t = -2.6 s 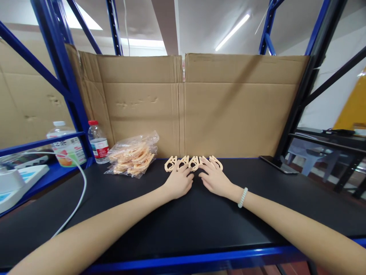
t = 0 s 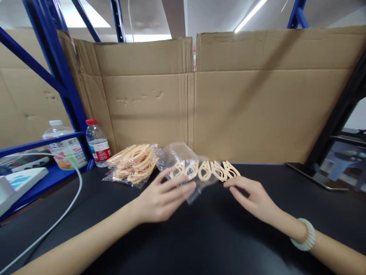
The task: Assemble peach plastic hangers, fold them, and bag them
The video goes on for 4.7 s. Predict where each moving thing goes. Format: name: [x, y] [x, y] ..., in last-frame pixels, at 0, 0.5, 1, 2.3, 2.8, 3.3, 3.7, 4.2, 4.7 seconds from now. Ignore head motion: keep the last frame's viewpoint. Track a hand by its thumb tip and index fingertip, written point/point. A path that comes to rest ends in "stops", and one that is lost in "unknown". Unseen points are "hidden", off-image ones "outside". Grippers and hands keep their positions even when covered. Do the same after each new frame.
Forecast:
peach folded plastic hanger: [232, 171] [232, 171] [232, 171] [233, 173] [234, 174] [243, 183] [243, 189] [239, 181] [236, 173]
clear plastic bag: [184, 168] [206, 213] [205, 216] [217, 214] [217, 210] [217, 211] [217, 211] [210, 210] [209, 210]
left hand: [178, 196]/[193, 193] [197, 267]/[209, 259] [201, 233]/[211, 201] [196, 222]/[211, 231] [198, 218]/[214, 219] [198, 220]/[214, 220] [199, 221]/[213, 221] [199, 227]/[214, 222] [199, 227]/[215, 218]
right hand: [232, 187]/[226, 185] [230, 201]/[220, 191] [226, 207]/[224, 207] [239, 184]/[230, 178] [255, 186]/[230, 175] [251, 191]/[242, 196] [258, 185]/[237, 181] [253, 183]/[243, 182] [253, 174]/[247, 174]

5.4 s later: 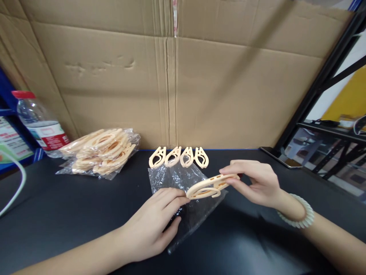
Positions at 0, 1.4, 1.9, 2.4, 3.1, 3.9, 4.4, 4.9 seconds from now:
peach folded plastic hanger: [201, 157] [201, 157] [201, 157] [201, 158] [227, 172] [210, 233] [179, 191] [178, 183]
peach folded plastic hanger: [210, 186] [198, 184] [196, 178] [202, 188] stops
clear plastic bag: [186, 201] [185, 203] [186, 203] [194, 208] [195, 213] [196, 211] [193, 208] [192, 206]
left hand: [176, 216]/[194, 204] [167, 233]/[204, 210] [167, 234]/[205, 210] [165, 238]/[205, 220] [172, 236]/[197, 234] [170, 232]/[202, 213] [170, 233]/[200, 213] [166, 235]/[200, 213]
right hand: [227, 178]/[221, 176] [206, 211]/[205, 213] [200, 204]/[198, 200] [209, 156]/[197, 156] [240, 174]/[229, 170] [237, 269]/[220, 259] [189, 235]/[185, 231] [179, 253]/[177, 220]

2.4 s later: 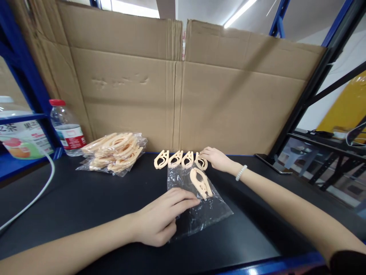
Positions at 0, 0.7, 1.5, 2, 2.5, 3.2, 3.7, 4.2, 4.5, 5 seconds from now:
peach folded plastic hanger: [188, 160] [188, 160] [188, 160] [188, 160] [188, 160] [188, 160] [188, 160] [200, 161] [211, 167] [215, 208]
peach folded plastic hanger: [201, 161] [224, 175] [207, 219] [181, 189] [181, 182] [175, 183] stops
left hand: [172, 222]/[204, 206] [177, 221]/[197, 219] [175, 219]/[202, 202] [175, 220]/[201, 203] [172, 221]/[200, 202] [172, 222]/[201, 202] [174, 220]/[190, 221] [177, 221]/[194, 217] [178, 220]/[197, 214] [178, 214]/[199, 206]
right hand: [209, 159]/[198, 160] [235, 176]/[226, 172] [226, 235]/[215, 231] [191, 221]/[187, 219] [182, 235]/[180, 211] [185, 257]/[179, 218] [199, 156]/[187, 153] [208, 162]/[202, 162] [223, 171]/[216, 170] [246, 210]/[238, 205]

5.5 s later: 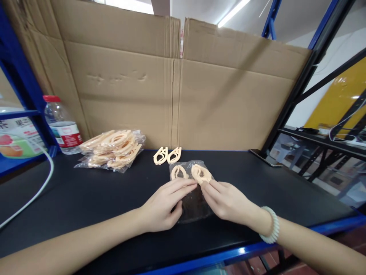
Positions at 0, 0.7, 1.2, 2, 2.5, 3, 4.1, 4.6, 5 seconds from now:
peach folded plastic hanger: [174, 156] [174, 156] [173, 156] [215, 169] [191, 195] [196, 189] [175, 175] stops
left hand: [179, 202]/[200, 186] [181, 208]/[202, 203] [180, 206]/[200, 201] [178, 205]/[200, 197] [178, 199]/[198, 186] [169, 187]/[182, 176] [176, 194]/[182, 204] stops
right hand: [206, 197]/[203, 192] [203, 167]/[204, 170] [184, 152]/[173, 150] [239, 175]/[231, 170] [200, 212]/[197, 216] [203, 210]/[200, 218] [251, 145]/[253, 147] unknown

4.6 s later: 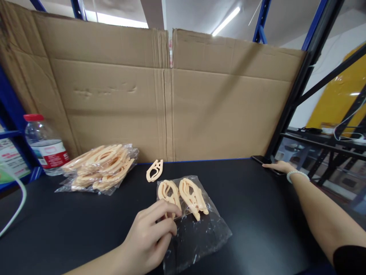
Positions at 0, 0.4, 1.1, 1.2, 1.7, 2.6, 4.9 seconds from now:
peach folded plastic hanger: [154, 171] [154, 171] [155, 171] [154, 174] [172, 169] [200, 229] [178, 196]
left hand: [167, 224]/[174, 238] [167, 224]/[175, 237] [166, 226]/[175, 239] [165, 227]/[175, 239] [167, 223]/[179, 233] [169, 216]/[187, 206] unknown

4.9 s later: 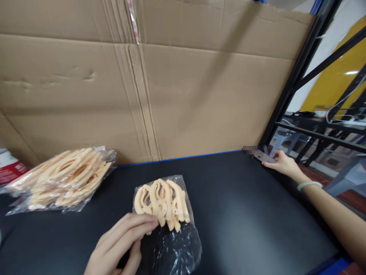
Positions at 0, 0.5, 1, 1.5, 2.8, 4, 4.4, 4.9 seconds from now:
peach folded plastic hanger: [163, 202] [163, 202] [165, 205] [167, 206] [165, 199] outside [60, 188] [93, 160]
peach folded plastic hanger: [147, 203] [147, 203] [144, 211] [146, 212] [144, 207] outside [4, 204] hidden
peach folded plastic hanger: [177, 202] [177, 202] [178, 205] [179, 203] [176, 196] outside [79, 189] hidden
clear plastic bag: hidden [160, 238] [159, 225] [158, 214] [155, 209] outside [1, 216] [74, 165]
right hand: [265, 159]/[273, 153] [209, 211]/[189, 193] [198, 229]/[197, 237] [189, 211]/[190, 198] [198, 214]/[178, 216] outside [49, 158]/[41, 160] [87, 148]/[96, 145]

